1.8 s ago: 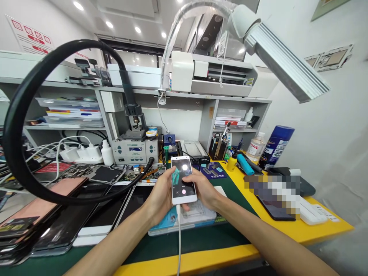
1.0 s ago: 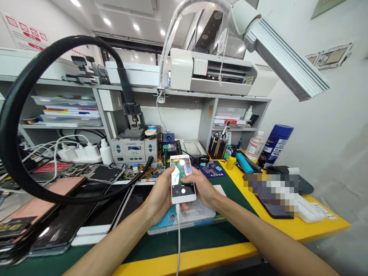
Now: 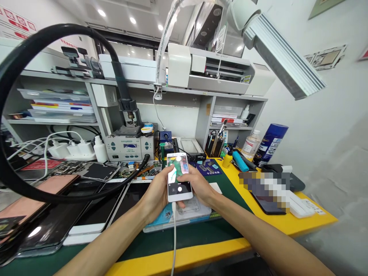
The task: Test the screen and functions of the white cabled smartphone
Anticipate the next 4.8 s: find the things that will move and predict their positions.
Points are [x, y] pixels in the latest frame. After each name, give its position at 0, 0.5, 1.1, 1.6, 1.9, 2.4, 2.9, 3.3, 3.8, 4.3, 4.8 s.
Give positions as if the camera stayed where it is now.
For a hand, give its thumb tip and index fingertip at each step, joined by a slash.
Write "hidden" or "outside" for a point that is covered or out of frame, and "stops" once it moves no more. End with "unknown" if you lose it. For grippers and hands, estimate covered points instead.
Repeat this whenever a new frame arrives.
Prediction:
left hand: [177, 166]/[186, 169] [176, 167]/[185, 169] [177, 167]/[186, 169] [176, 166]/[187, 170] [177, 167]/[186, 170] [179, 169]/[187, 171] [178, 168]/[187, 171] [178, 169]/[187, 170] [181, 171]/[187, 171] [182, 173]/[188, 172] [180, 170]/[188, 172]

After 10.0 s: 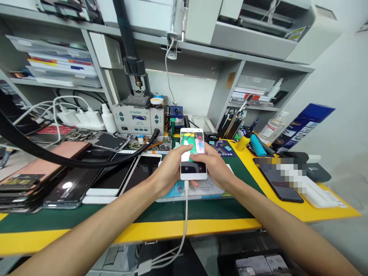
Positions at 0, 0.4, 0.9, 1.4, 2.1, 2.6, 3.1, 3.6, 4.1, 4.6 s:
left hand: [194, 146]/[202, 148] [192, 145]/[201, 150] [193, 144]/[198, 146] [189, 139]/[204, 144] [184, 137]/[202, 145] [186, 138]/[203, 145] [185, 138]/[203, 145] [186, 140]/[201, 145] [188, 144]/[195, 141] [190, 140]/[203, 142]
right hand: [191, 155]/[187, 145] [191, 154]/[188, 144] [193, 151]/[189, 144] [194, 148]/[189, 141] [197, 164]/[186, 142] [200, 166]/[186, 142] [201, 169]/[187, 140] [196, 161]/[190, 148] [197, 156]/[197, 151] [196, 151]/[190, 144]

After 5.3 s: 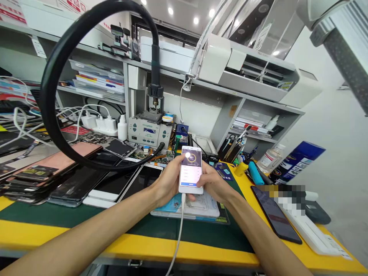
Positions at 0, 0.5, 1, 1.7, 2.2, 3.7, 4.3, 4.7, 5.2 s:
left hand: [188, 157]/[202, 167] [189, 158]/[203, 167] [189, 157]/[203, 166] [190, 157]/[202, 165] [189, 157]/[200, 163] [193, 161]/[200, 169] [197, 165]/[201, 169] [199, 166]/[201, 172] [192, 162]/[201, 171]
right hand: [196, 184]/[189, 165] [194, 166]/[190, 163] [196, 163]/[191, 162] [192, 166]/[189, 163] [193, 166]/[189, 161] [193, 165]/[190, 161] [192, 168]/[190, 162] stops

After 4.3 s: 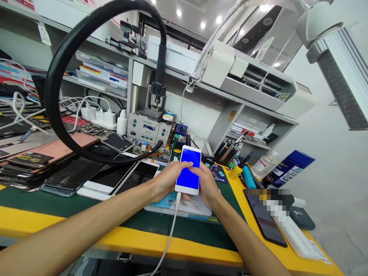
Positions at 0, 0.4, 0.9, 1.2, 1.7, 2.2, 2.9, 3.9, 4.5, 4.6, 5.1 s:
left hand: [194, 162]/[197, 168] [196, 164]/[198, 170] [189, 160]/[198, 169] [187, 156]/[199, 165] stops
right hand: [189, 165]/[187, 160] [188, 166]/[187, 158] [188, 166]/[187, 159] [191, 162]/[188, 158] [191, 163]/[189, 158] [193, 163]/[188, 158] [195, 162]/[189, 157] stops

